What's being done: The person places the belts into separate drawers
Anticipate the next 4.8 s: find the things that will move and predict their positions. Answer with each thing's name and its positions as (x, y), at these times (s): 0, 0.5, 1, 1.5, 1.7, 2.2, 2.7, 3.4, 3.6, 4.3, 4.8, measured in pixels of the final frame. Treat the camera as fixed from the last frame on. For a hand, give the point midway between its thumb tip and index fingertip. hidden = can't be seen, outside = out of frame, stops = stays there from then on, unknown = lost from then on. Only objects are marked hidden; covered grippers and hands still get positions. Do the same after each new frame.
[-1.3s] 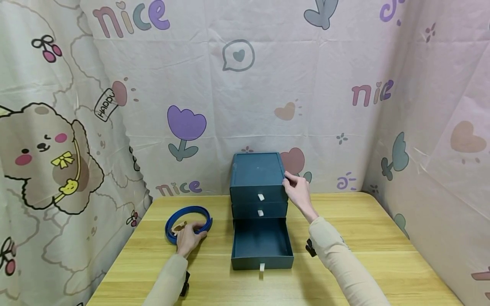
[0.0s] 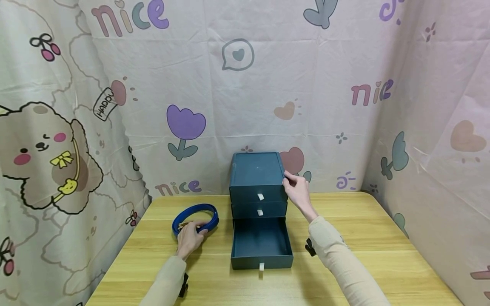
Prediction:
coiled blue belt: (195, 221) (199, 218) (203, 218) (206, 218) (208, 221) (221, 227) (233, 233) (247, 234) (249, 234) (261, 234) (263, 235)
left hand: (202, 228) (203, 226) (207, 228) (208, 230) (210, 232) (224, 240) (236, 247) (250, 247) (252, 248) (263, 246) (266, 246)

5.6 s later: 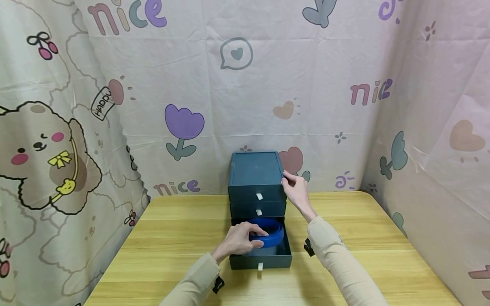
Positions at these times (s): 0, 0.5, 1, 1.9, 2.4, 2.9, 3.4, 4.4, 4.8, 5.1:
left hand: (261, 243) (260, 243) (261, 244) (261, 251) (261, 252) (261, 254) (261, 254) (262, 242) (262, 244) (263, 248)

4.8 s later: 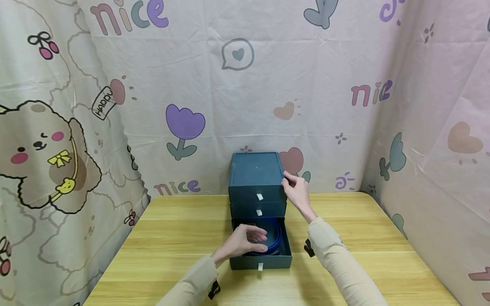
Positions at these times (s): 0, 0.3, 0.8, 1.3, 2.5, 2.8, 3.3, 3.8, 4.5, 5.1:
left hand: (262, 244) (263, 249) (261, 258) (256, 272) (258, 278) (259, 275) (258, 271) (258, 269) (258, 264) (257, 260)

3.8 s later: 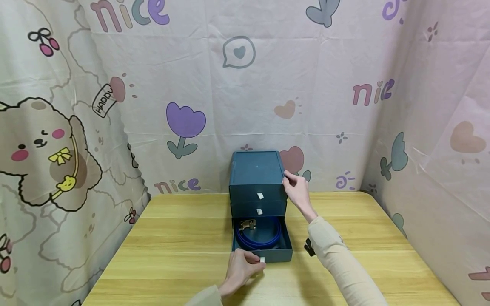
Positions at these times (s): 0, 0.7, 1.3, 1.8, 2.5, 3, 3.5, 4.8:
dark teal drawer with white pull tab: (262, 244) (261, 241) (261, 239) (260, 237) (260, 236) (260, 234) (260, 233) (259, 228)
left hand: (259, 268) (258, 263) (258, 259) (258, 257) (257, 252) (257, 250) (257, 248) (256, 240)

